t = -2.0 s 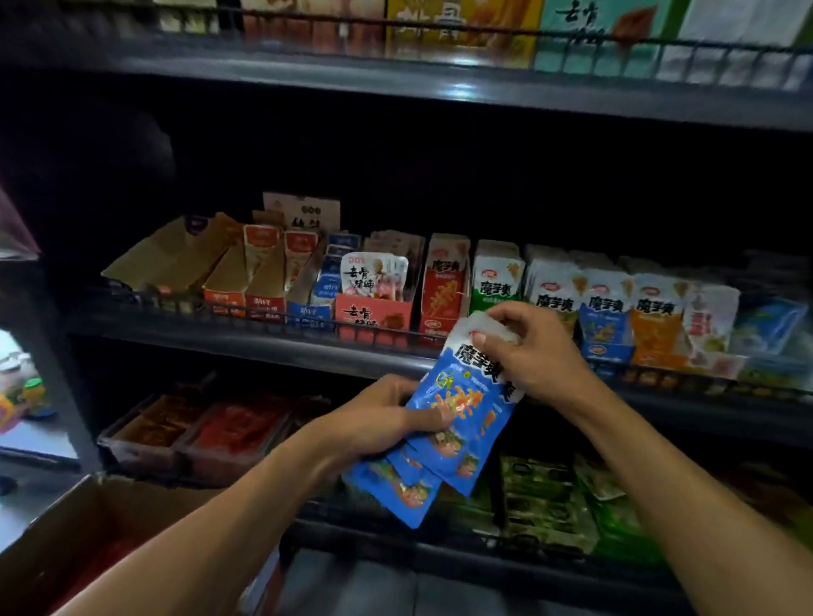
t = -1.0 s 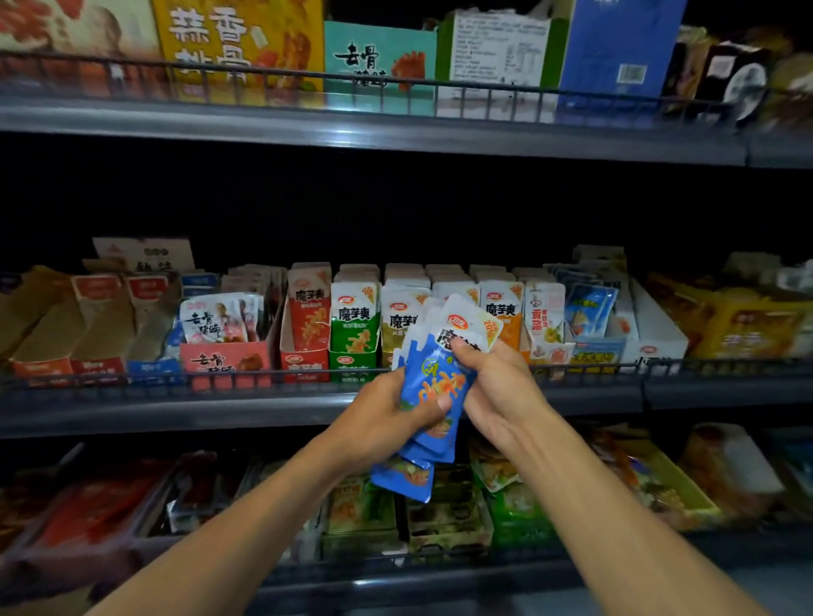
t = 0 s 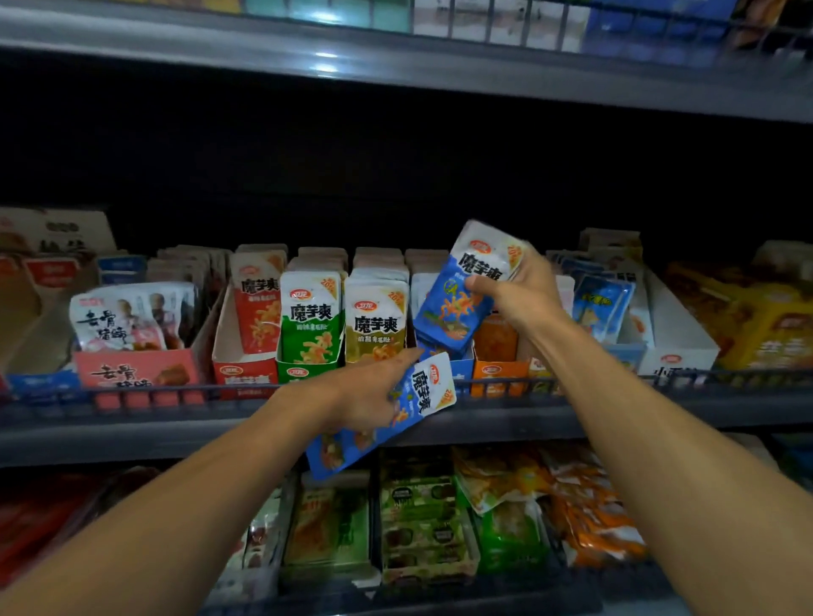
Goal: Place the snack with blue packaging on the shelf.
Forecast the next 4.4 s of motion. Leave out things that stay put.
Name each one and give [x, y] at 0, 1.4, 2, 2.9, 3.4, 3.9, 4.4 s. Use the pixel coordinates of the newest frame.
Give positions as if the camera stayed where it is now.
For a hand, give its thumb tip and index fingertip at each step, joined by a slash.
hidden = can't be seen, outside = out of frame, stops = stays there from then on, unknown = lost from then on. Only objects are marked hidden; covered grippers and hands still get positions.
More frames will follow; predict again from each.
blue snack packets: [466, 287] [440, 319] [440, 319] hidden hidden hidden hidden
blue snack packets: [384, 417] [396, 445] [470, 399] [441, 327] [437, 321] stops
left hand: [393, 399]/[424, 339] [403, 430]/[422, 372] [455, 416]/[452, 404] [419, 392]/[434, 352] [428, 392]/[436, 349] [302, 487]/[309, 434] outside
right hand: [466, 282]/[485, 256] [423, 397]/[423, 367] [480, 386]/[484, 357] [442, 326]/[436, 273] [440, 314]/[455, 263] [299, 364]/[318, 315] outside

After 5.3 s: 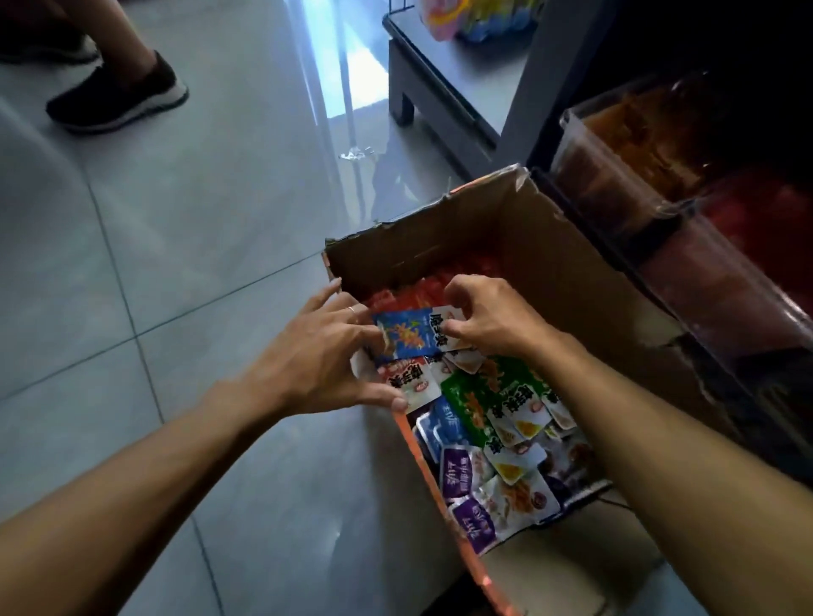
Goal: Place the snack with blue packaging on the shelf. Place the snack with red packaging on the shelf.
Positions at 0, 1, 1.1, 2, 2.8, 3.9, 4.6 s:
blue snack packet: [419, 333] [471, 314] [492, 323] hidden hidden hidden hidden
left hand: [412, 402]/[377, 364] [415, 409]/[383, 357] [433, 392]/[402, 353] unknown
right hand: [438, 324]/[442, 295] [488, 315]/[487, 310] [512, 314]/[520, 314] unknown

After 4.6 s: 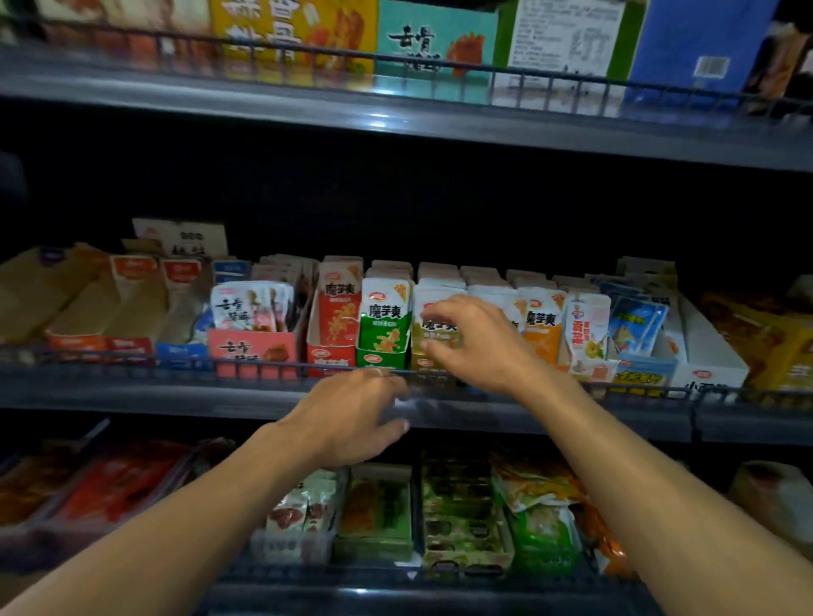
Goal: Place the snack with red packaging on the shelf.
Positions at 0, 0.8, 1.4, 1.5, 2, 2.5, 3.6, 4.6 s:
red snack packet: hidden hidden hidden hidden hidden outside outside [105, 433]
red snack packets: hidden hidden hidden hidden hidden outside outside [110, 507]
left hand: [411, 417]/[410, 390] outside outside outside outside outside outside [76, 466]/[53, 429]
right hand: [420, 339]/[421, 308] [1, 561]/[26, 523] outside outside outside outside outside [133, 436]/[113, 435]

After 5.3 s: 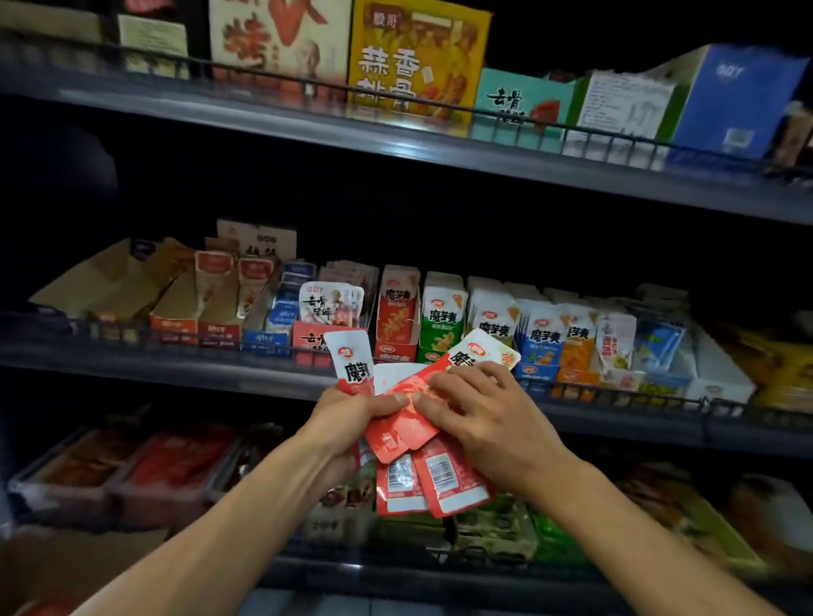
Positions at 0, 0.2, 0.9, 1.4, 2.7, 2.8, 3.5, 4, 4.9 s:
red snack packet: [442, 387] [441, 386] [489, 357] [464, 380] [401, 297] [398, 302] [394, 301] [390, 290] [390, 290]
red snack packets: [409, 451] [411, 453] [426, 420] [410, 410] [372, 374] [372, 372] [374, 372] [384, 371] [425, 363]
left hand: [410, 408]/[406, 393] [405, 404]/[394, 389] [451, 440]/[444, 414] [434, 417]/[422, 401] [368, 370]/[382, 349] [368, 369]/[377, 349] [366, 375]/[373, 354] [378, 381]/[373, 359] [445, 401]/[417, 333]
right hand: [436, 430]/[422, 392] [486, 374]/[496, 329] [494, 346]/[489, 349] [461, 360]/[474, 339] [407, 280]/[408, 266] [402, 285]/[397, 274] [402, 286]/[405, 264] [415, 321]/[421, 311] [429, 361]/[422, 346]

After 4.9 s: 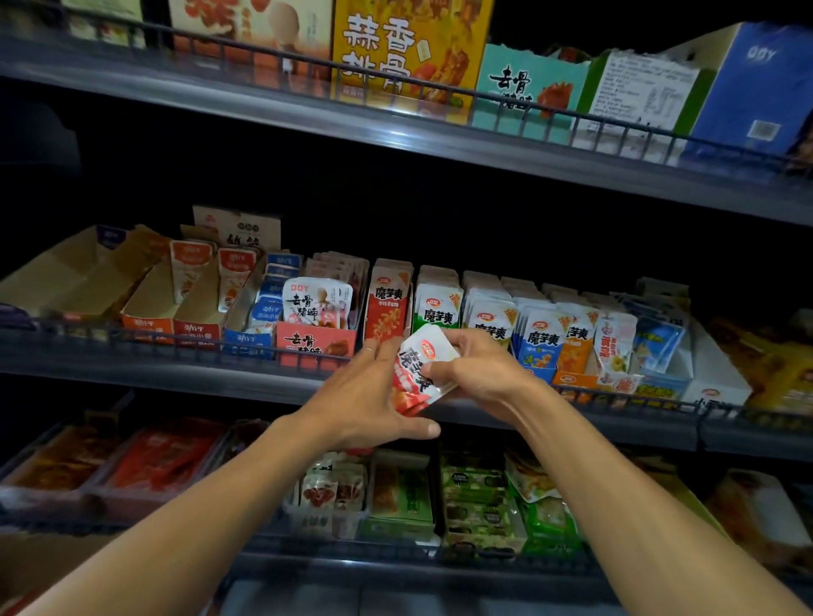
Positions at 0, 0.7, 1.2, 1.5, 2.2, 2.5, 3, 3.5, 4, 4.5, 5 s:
red snack packets: [417, 373] [400, 373] [400, 289] [400, 293] [386, 310] stops
red snack packets: hidden hidden hidden hidden hidden hidden hidden hidden hidden [22, 615] outside
left hand: [437, 421]/[409, 342] [397, 392]/[386, 393] [371, 352]/[375, 325] [368, 354]/[380, 333] [366, 357]/[377, 336] [367, 355]/[378, 333] [358, 350]/[363, 335] [164, 478]/[165, 463] outside outside outside
right hand: [420, 374]/[413, 356] [408, 355]/[410, 337] [411, 278]/[420, 262] [406, 282]/[415, 249] [392, 294]/[388, 263] [395, 291]/[389, 260] [368, 297]/[372, 269] [199, 409]/[207, 373] [43, 543]/[53, 511] outside/[46, 600] outside

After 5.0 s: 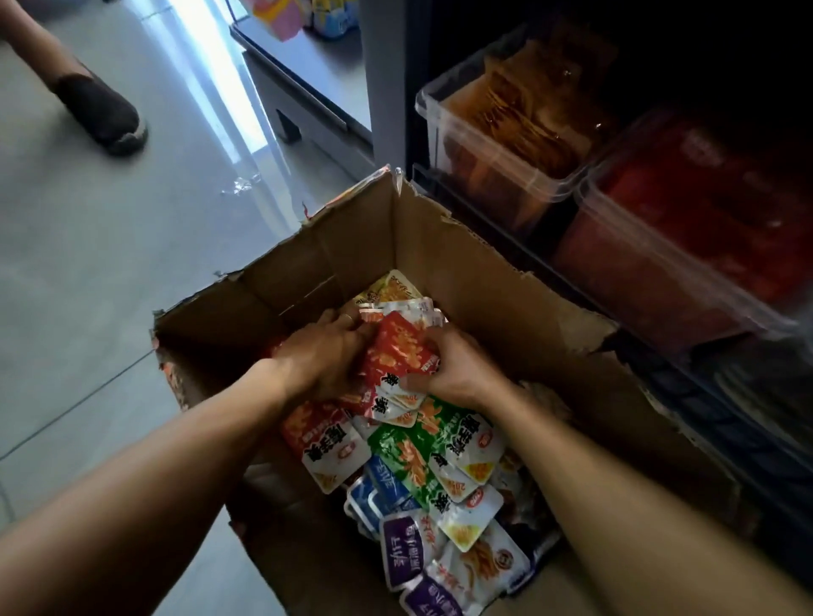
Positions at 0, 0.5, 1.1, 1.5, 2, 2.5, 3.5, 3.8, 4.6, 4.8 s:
red snack packets: [401, 358] [403, 360] [434, 351] [456, 362] [678, 455] hidden hidden hidden hidden hidden
red snack packets: [356, 362] [358, 364] [367, 364] [362, 350] [486, 417] hidden hidden hidden hidden hidden
left hand: [371, 385]/[383, 317] [365, 391]/[366, 305] [357, 386]/[343, 345] [363, 359]/[362, 346] [501, 420]/[491, 246] unknown
right hand: [402, 380]/[417, 331] [405, 379]/[416, 333] [428, 347]/[438, 344] [444, 349]/[453, 331] [621, 475]/[634, 380] unknown

